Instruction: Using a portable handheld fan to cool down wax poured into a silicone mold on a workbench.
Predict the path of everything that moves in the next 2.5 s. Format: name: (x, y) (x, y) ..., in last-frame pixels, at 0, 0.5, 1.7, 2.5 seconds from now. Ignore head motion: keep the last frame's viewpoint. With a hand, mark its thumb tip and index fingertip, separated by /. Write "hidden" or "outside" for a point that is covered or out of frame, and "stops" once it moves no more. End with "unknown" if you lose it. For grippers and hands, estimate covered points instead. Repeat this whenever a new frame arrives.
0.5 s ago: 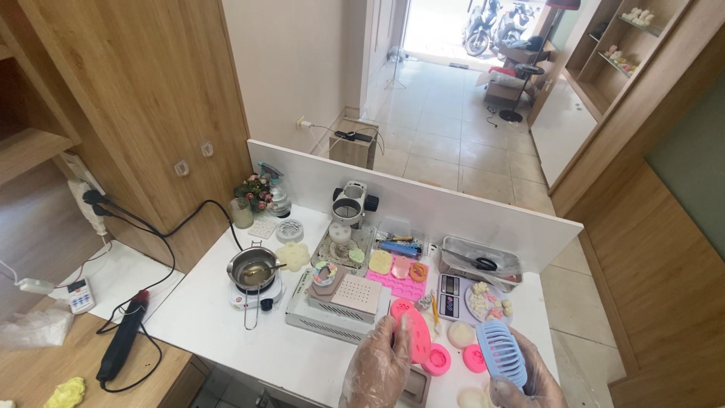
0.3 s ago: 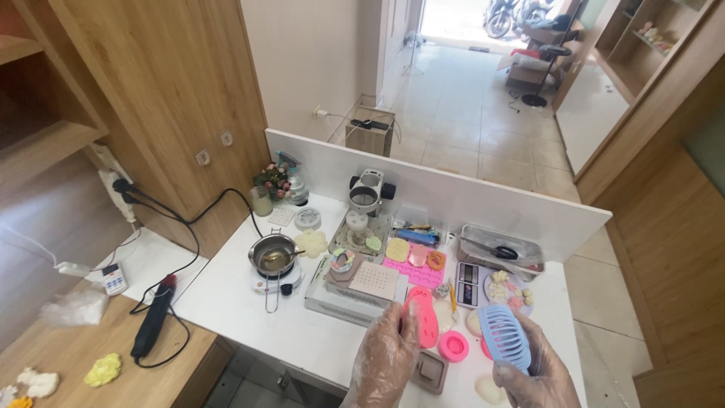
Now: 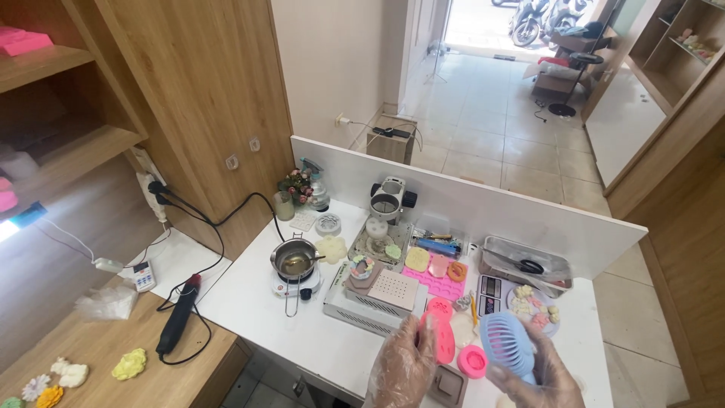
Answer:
blue handheld fan: (507, 346) (492, 352) (495, 348) (442, 336)
coral pink oval silicone mold: (439, 337) (455, 338) (417, 323) (399, 329)
left hand: (431, 325)/(422, 331) (452, 328)/(444, 339) (410, 315)/(403, 317) (391, 319)/(382, 331)
right hand: (495, 367)/(517, 323) (479, 383)/(499, 324) (484, 373)/(513, 324) (435, 360)/(460, 307)

